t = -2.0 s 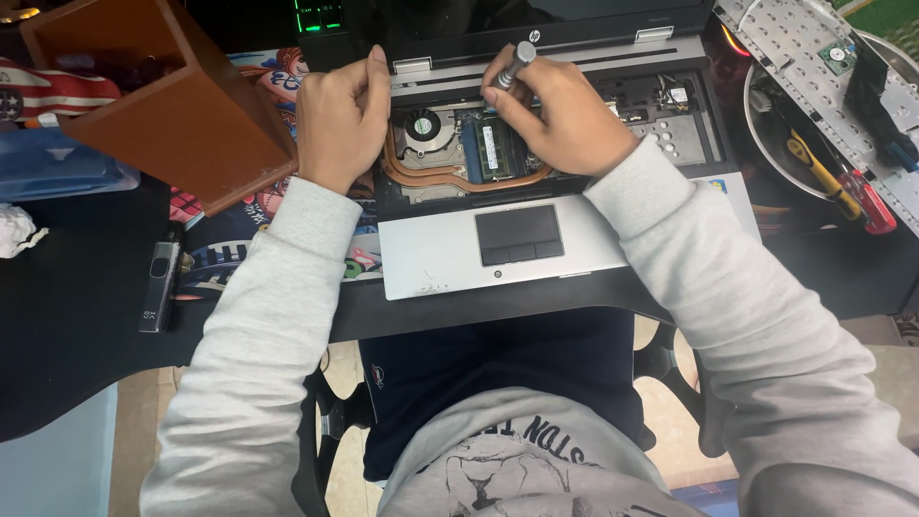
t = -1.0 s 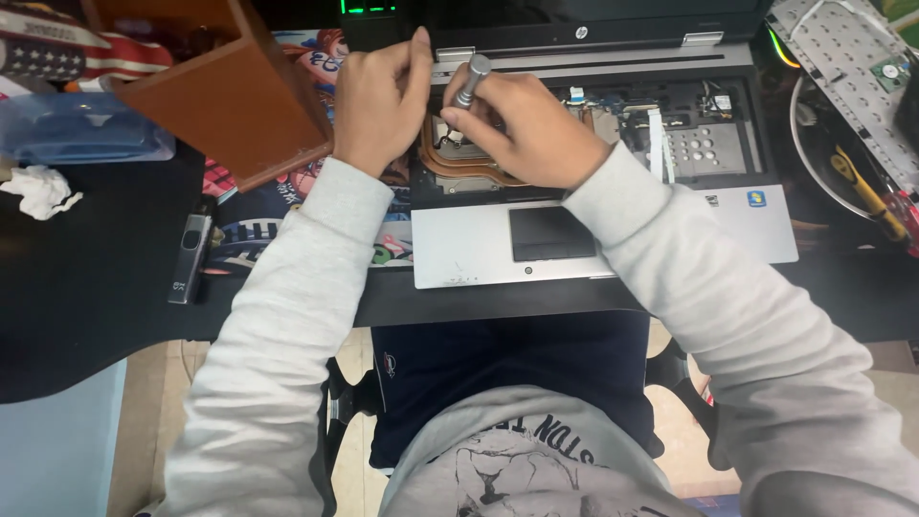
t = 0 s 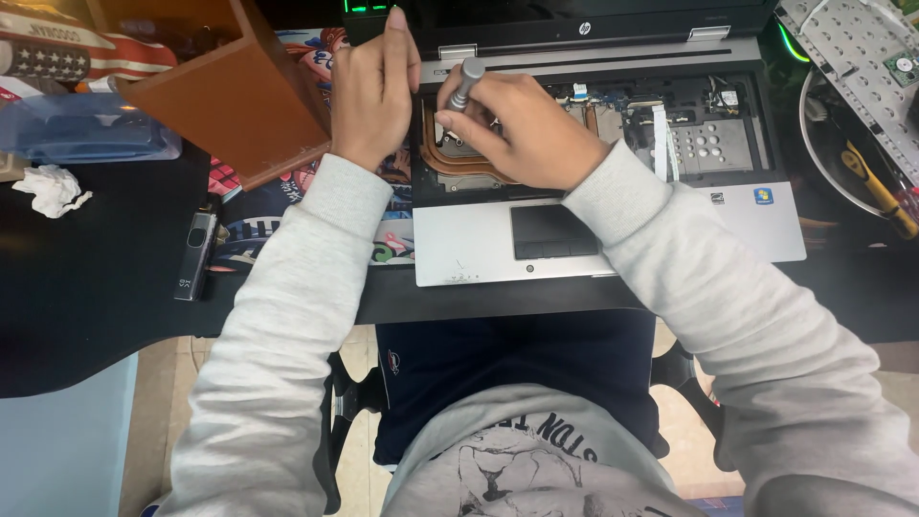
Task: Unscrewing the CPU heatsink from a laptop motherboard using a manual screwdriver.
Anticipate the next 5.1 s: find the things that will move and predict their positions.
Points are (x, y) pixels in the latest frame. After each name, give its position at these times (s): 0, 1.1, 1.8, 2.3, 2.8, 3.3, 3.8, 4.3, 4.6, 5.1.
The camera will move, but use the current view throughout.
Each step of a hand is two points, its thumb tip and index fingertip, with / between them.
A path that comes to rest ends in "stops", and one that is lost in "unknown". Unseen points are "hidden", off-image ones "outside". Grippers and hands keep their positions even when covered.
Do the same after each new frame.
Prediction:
silver precision screwdriver: (459, 98) (474, 89) (473, 93) (469, 98) (514, 82) (508, 93) (506, 95) (510, 85) (517, 82) (509, 87)
left hand: (396, 21)/(414, 92) (404, 23)/(417, 96) (431, 42)/(425, 108) (439, 38)/(418, 96) (431, 39)/(407, 102) (490, 70)/(451, 113) (510, 79)/(455, 116) (436, 36)/(432, 106) (432, 34)/(434, 116) (502, 85)/(457, 131)
right hand: (438, 119)/(438, 111) (454, 110)/(487, 123) (453, 115)/(455, 112) (451, 118)/(490, 125) (490, 102)/(490, 104) (488, 113)/(519, 129) (489, 115)/(486, 112) (488, 103)/(492, 108) (493, 101)/(500, 105) (494, 104)/(516, 116)

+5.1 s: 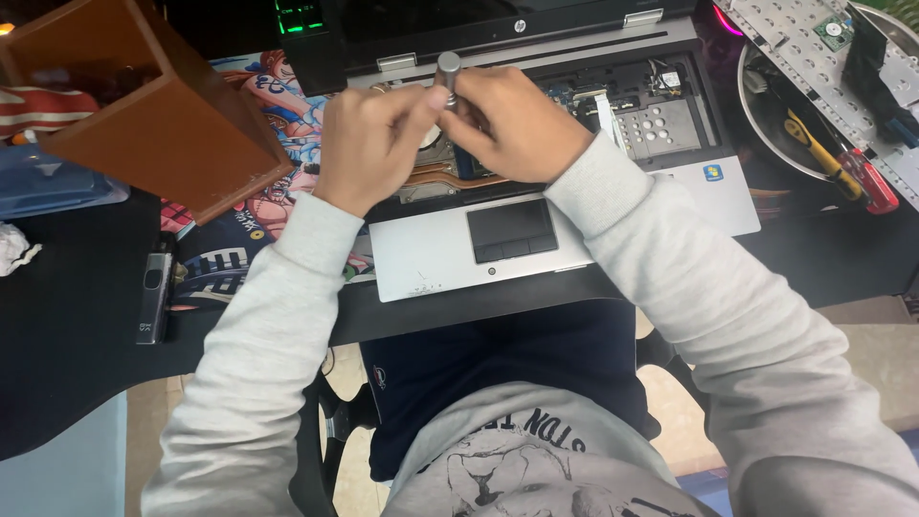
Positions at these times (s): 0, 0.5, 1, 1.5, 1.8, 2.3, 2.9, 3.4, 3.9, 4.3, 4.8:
silver precision screwdriver: (448, 95) (459, 73) (457, 79) (453, 90) (481, 53) (507, 72) (503, 77) (506, 76) (503, 79) stops
left hand: (438, 94)/(404, 143) (372, 53)/(384, 129) (383, 61)/(381, 129) (383, 62)/(378, 128) (381, 59)/(385, 131) (386, 64)/(381, 130) stops
right hand: (436, 113)/(460, 122) (439, 91)/(444, 100) (438, 96)/(480, 114) (434, 110)/(461, 118) (459, 68)/(462, 84) (482, 88)/(487, 98) (481, 92)/(484, 97) (484, 92)/(487, 95) (481, 95)/(482, 94) (478, 100)/(476, 98) (477, 105)/(483, 110)

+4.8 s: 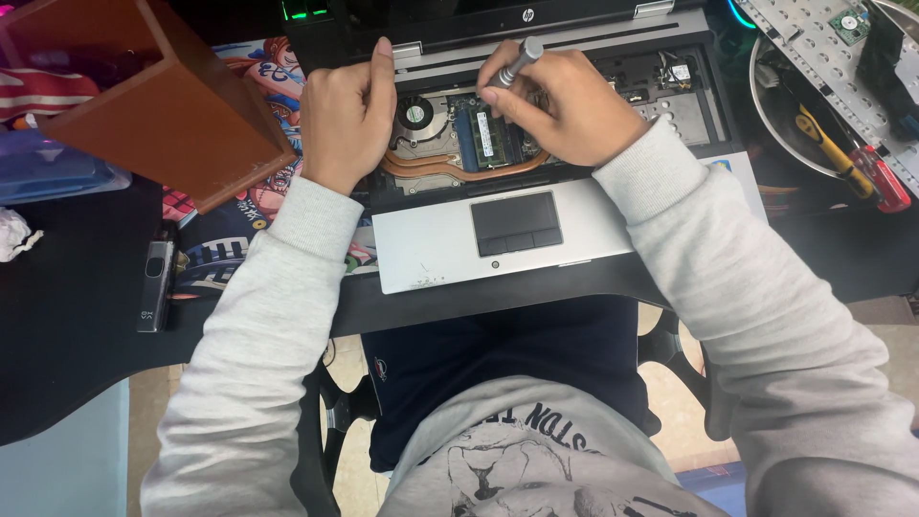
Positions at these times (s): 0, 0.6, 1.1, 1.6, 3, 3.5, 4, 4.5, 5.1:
silver precision screwdriver: (508, 75) (508, 78) (507, 80) (506, 80) (509, 85) (508, 87) (507, 90) stops
right hand: (483, 95)/(488, 100) (485, 95)/(497, 107) (483, 100)/(485, 102) (482, 99)/(499, 117) (488, 106)/(512, 128) (487, 108)/(498, 121) (483, 112)/(482, 109) (484, 120)/(482, 119) (488, 115)/(492, 120)

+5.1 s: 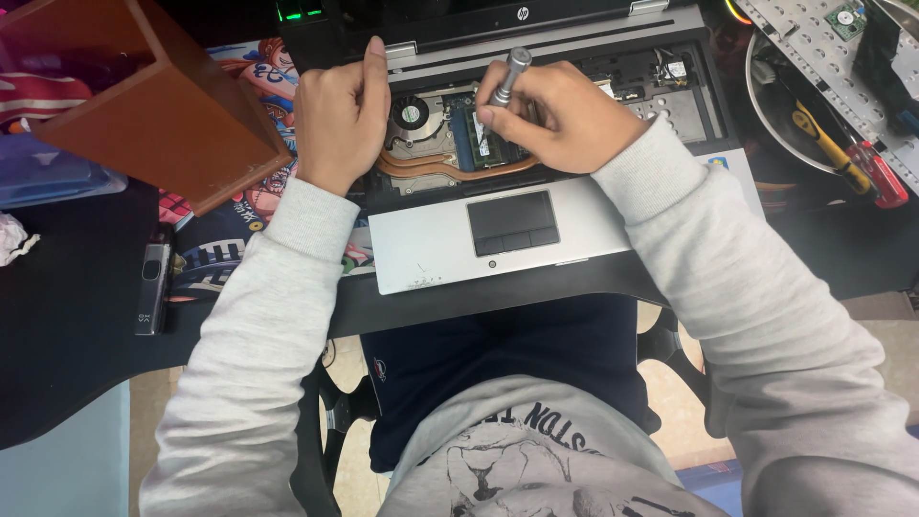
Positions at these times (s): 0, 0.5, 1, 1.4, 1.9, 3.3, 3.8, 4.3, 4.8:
right hand: (483, 114)/(487, 120) (481, 118)/(523, 140) (480, 121)/(518, 143) (480, 123)/(515, 148) (479, 127)/(478, 127) (490, 112)/(495, 121) (491, 108)/(491, 110) (489, 119)/(497, 126) (492, 113)/(497, 122)

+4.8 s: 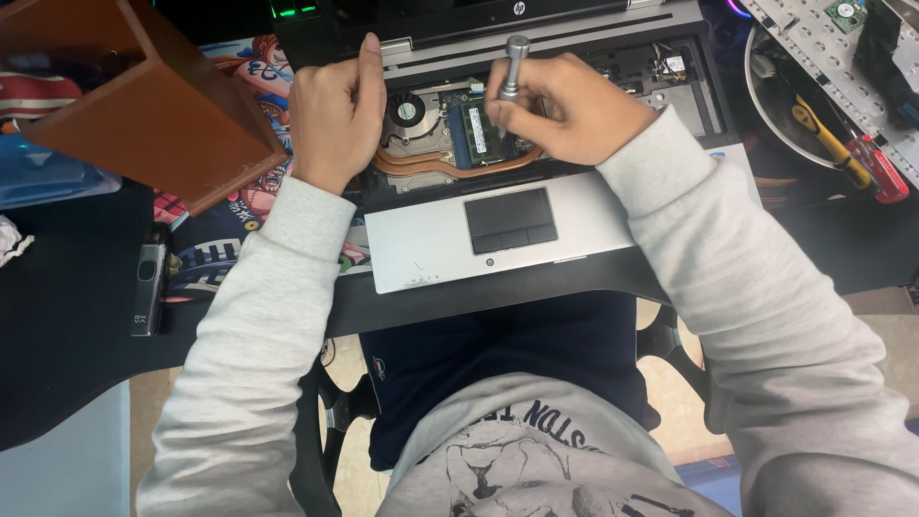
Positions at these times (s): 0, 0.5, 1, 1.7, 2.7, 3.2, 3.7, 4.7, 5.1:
silver precision screwdriver: (510, 86) (511, 79) (510, 79) (508, 75) (509, 80) (512, 71) (510, 73) (511, 66) (511, 64)
right hand: (488, 109)/(494, 118) (490, 97)/(497, 108) (487, 98)/(494, 105) (487, 95)/(490, 98) (488, 99)/(493, 104) (488, 91)/(493, 96) (487, 93)/(492, 95) (490, 82)/(491, 89) (491, 80)/(493, 85)

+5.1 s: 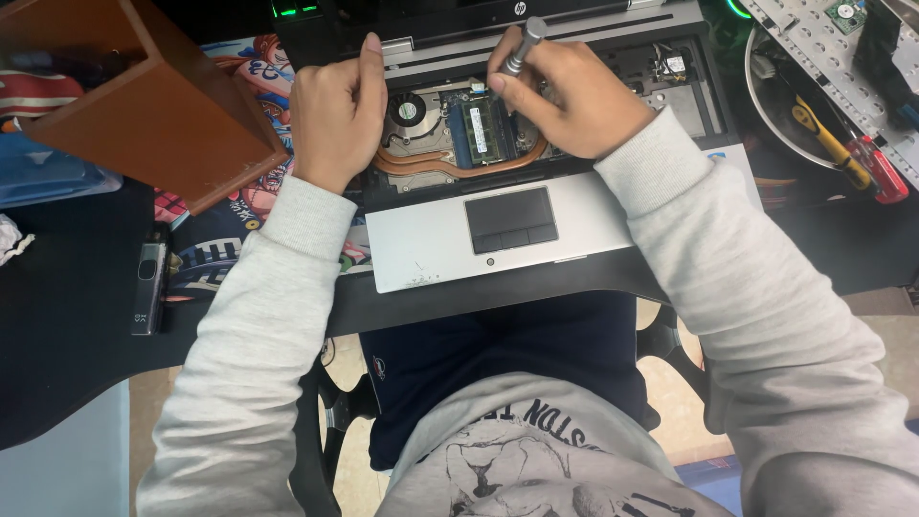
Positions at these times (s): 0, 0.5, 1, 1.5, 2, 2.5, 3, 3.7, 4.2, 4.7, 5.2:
silver precision screwdriver: (513, 63) (510, 65) (510, 65) (516, 63) (517, 62) (516, 61) (514, 70) (514, 75) (512, 84) (512, 86) (516, 65)
right hand: (493, 79)/(494, 84) (491, 80)/(486, 81) (491, 79)/(488, 79) (497, 77)/(498, 81) (496, 75)/(497, 81) (498, 74)/(497, 76) (494, 86)/(498, 93) (494, 93)/(500, 99) (490, 106)/(495, 113) (490, 108)/(497, 114) (496, 83)/(501, 91)

